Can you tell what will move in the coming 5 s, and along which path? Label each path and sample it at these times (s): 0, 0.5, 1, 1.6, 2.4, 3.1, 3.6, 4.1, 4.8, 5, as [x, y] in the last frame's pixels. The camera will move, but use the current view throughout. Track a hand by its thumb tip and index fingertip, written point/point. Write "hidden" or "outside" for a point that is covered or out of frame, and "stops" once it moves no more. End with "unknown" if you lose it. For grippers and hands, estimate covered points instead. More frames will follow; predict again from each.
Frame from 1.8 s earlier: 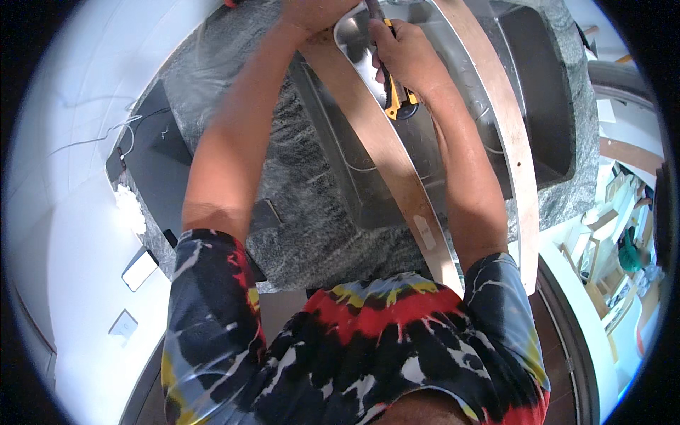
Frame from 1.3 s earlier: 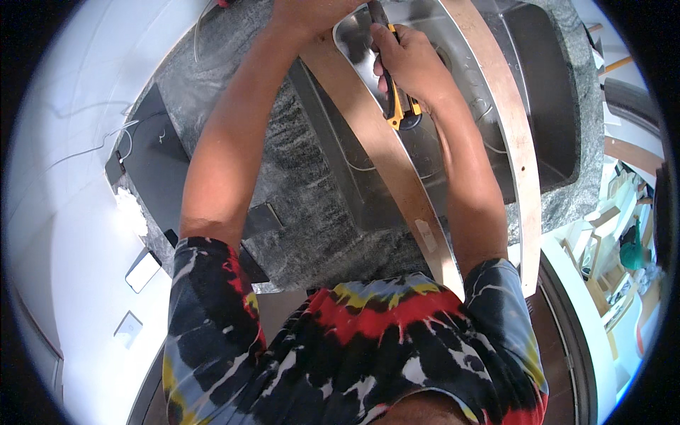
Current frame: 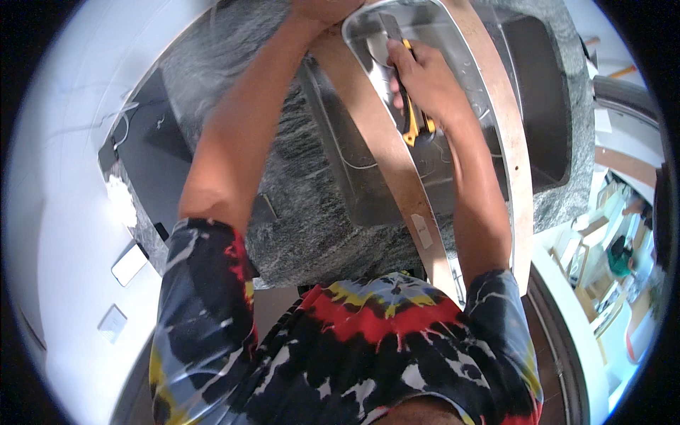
yellow and black utility knife: [407, 93] [381, 137] [445, 102] [463, 74] [455, 152] [472, 183] [487, 166] [475, 164] [431, 80] [439, 115]
wooden frame with oblong cutout: [446, 130] [416, 157] [469, 123] [480, 90] [489, 159] [495, 167] [507, 160] [489, 148] [483, 150] [483, 156]
dark brown door: hidden [201, 404] [201, 404] [216, 405] [226, 333] [220, 337] [232, 405] [243, 424] hidden hidden
left hand: outside [314, 137]/[309, 132] [236, 278]/[228, 273] [161, 371]/[162, 375] [158, 365]/[165, 362] [162, 365]/[166, 365] [193, 387]/[194, 393] [331, 157]/[313, 140] [404, 3]/outside [411, 9]/outside
right hand: [386, 44]/[393, 70] [354, 145]/[378, 125] [395, 85]/[418, 84] [422, 53]/[447, 43] [409, 150]/[447, 131] [429, 169]/[467, 154] [457, 154]/[482, 141] [474, 126]/[472, 126] [427, 43]/[421, 59] [424, 81]/[427, 93]

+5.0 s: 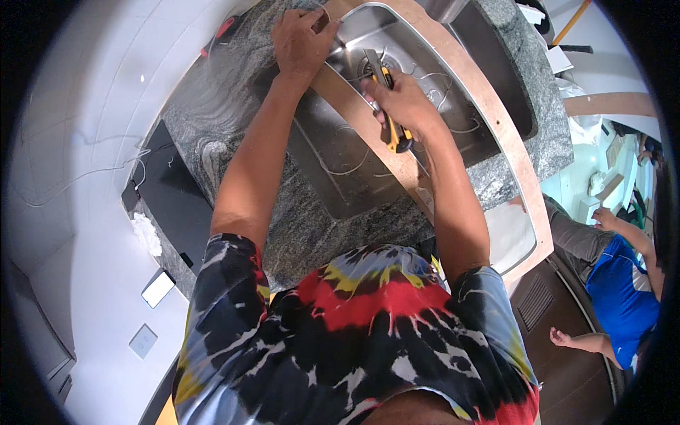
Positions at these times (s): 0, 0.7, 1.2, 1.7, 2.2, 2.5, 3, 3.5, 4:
yellow and black utility knife: [387, 106] [390, 83] [366, 63] [367, 73] [369, 76] [376, 75] [364, 66] [360, 64] [373, 63]
wooden frame with oblong cutout: [446, 133] [447, 134] [439, 128] [438, 121] [436, 116] [435, 113] [438, 118] [433, 110] [433, 111]
left hand: [340, 24]/[322, 13] outside [336, 1]/[321, 9] [321, 3]/[310, 10] outside/[304, 13] outside/[307, 11] outside/[302, 7] [326, 9]/[306, 15] [313, 7]/[304, 16]
right hand: [362, 82]/[373, 91] [380, 47]/[379, 61] [349, 31]/[351, 46] [346, 36]/[351, 51] [345, 36]/[354, 56] [345, 35]/[357, 57] [331, 30]/[343, 49] [335, 29]/[343, 51] [344, 31]/[352, 50]

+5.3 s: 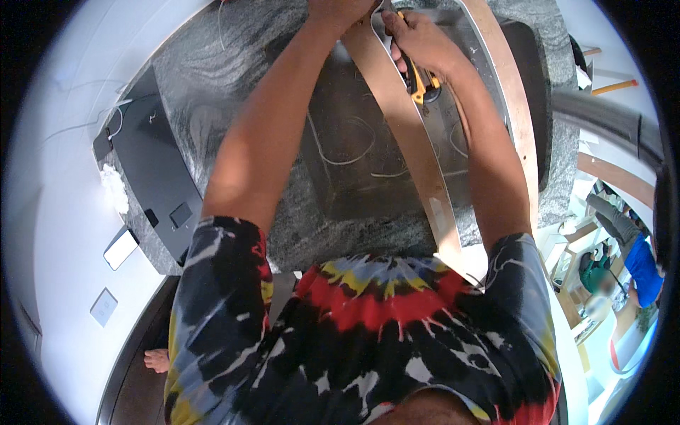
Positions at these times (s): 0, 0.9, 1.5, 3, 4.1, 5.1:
yellow and black utility knife: [410, 60] [407, 57] [420, 69] [418, 61] [428, 64] [431, 63]
wooden frame with oblong cutout: [463, 119] [459, 116] [468, 122] [467, 114] [475, 115] [479, 113]
right hand: [383, 17]/[390, 39] [388, 18]/[391, 39] [392, 28]/[398, 51] [384, 22]/[394, 46] [389, 30]/[405, 53] [390, 34]/[407, 55]

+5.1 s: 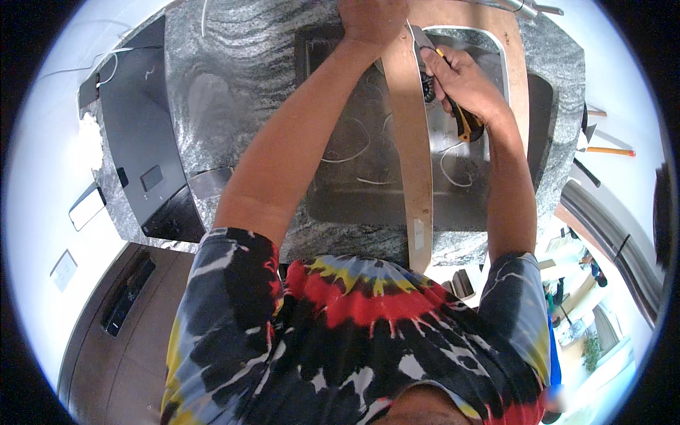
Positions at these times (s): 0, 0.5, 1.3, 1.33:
yellow and black utility knife: [448, 89] [480, 148] [264, 172] [266, 167]
white edge banding strip: [205, 15] outside [203, 94] [206, 90]
left hand: outside outside [220, 190]/[214, 191] [217, 191]/[212, 192]
right hand: [418, 50]/[426, 73] [481, 103]/[467, 123] [268, 154]/[283, 150] [265, 149]/[280, 146]

